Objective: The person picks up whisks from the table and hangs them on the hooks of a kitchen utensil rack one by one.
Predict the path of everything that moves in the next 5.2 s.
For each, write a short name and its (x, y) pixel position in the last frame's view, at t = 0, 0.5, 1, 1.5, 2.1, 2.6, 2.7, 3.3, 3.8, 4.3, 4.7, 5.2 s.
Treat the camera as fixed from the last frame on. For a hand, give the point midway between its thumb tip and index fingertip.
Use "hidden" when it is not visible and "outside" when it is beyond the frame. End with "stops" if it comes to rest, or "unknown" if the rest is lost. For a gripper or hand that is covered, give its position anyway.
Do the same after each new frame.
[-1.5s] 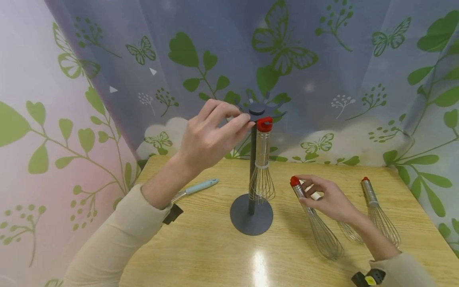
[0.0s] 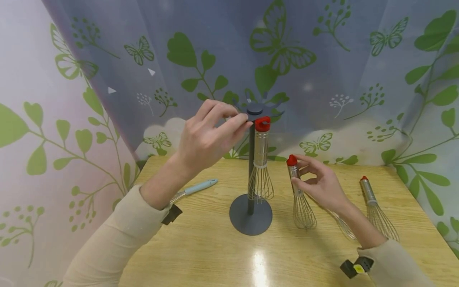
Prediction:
steel whisk with red cap: (299, 192) (296, 187) (293, 182) (289, 178) (287, 174) (286, 172) (287, 171) (286, 168) (285, 165) (286, 159) (287, 157) (287, 153)
right hand: (290, 166) (290, 163) (290, 159) (289, 154) (287, 151) (286, 148) (287, 146) (287, 144) (288, 140) (287, 135) (287, 132) (286, 127)

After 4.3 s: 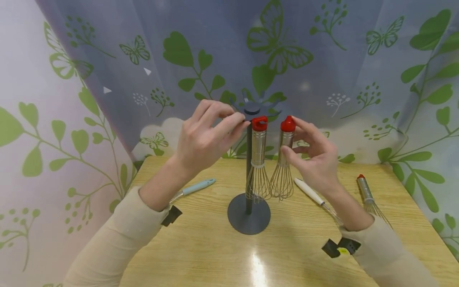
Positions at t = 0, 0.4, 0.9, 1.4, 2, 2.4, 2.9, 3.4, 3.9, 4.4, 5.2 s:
steel whisk with red cap: (284, 159) (285, 156) (284, 152) (287, 150) (291, 149) (295, 149) (295, 151) (290, 153) (286, 154) (282, 154) (278, 153)
right hand: (284, 135) (285, 131) (284, 127) (283, 123) (285, 124) (285, 125) (283, 126) (280, 130) (278, 132) (276, 133) (274, 133)

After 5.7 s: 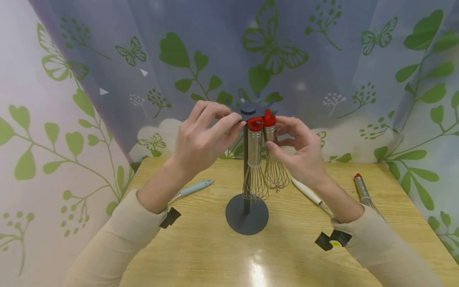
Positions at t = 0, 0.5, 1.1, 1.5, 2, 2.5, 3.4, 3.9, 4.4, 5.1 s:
right hand: (269, 133) (268, 133) (266, 135) (264, 135) (264, 135) (268, 135) (279, 142) (286, 150) (289, 155) (293, 160)

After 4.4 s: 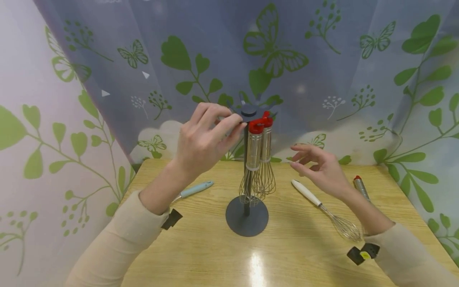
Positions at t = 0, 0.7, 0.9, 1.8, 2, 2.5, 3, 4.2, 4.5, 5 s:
right hand: (289, 157) (293, 162) (294, 164) (295, 171) (296, 171) (302, 178) (303, 182) (299, 187) stops

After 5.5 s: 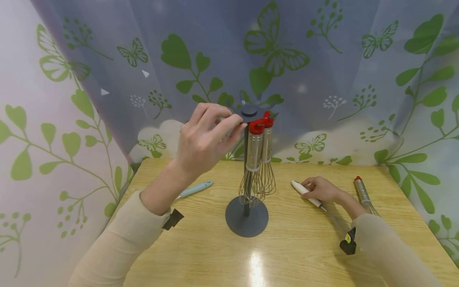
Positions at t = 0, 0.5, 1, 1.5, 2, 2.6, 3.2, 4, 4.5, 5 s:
white-handled whisk: (323, 208) (323, 207) (321, 206) (318, 204) (315, 201) (312, 195) (305, 190) (298, 183) (292, 178) (289, 174)
right hand: (298, 189) (297, 186) (296, 183) (293, 180) (290, 177) (288, 171) (286, 165) (283, 159) (282, 156) (282, 153)

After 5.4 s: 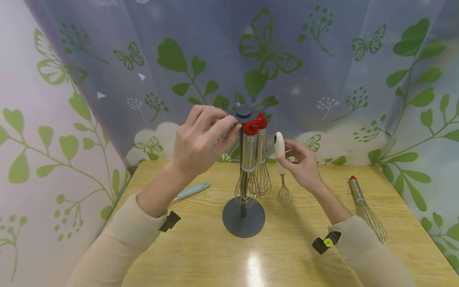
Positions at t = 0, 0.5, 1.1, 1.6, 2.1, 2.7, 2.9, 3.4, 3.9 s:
white-handled whisk: (282, 171) (280, 167) (278, 164) (276, 159) (277, 153) (277, 145) (276, 143) stops
right hand: (277, 150) (277, 145) (276, 143) (275, 138) (275, 133) (275, 126) (275, 123) stops

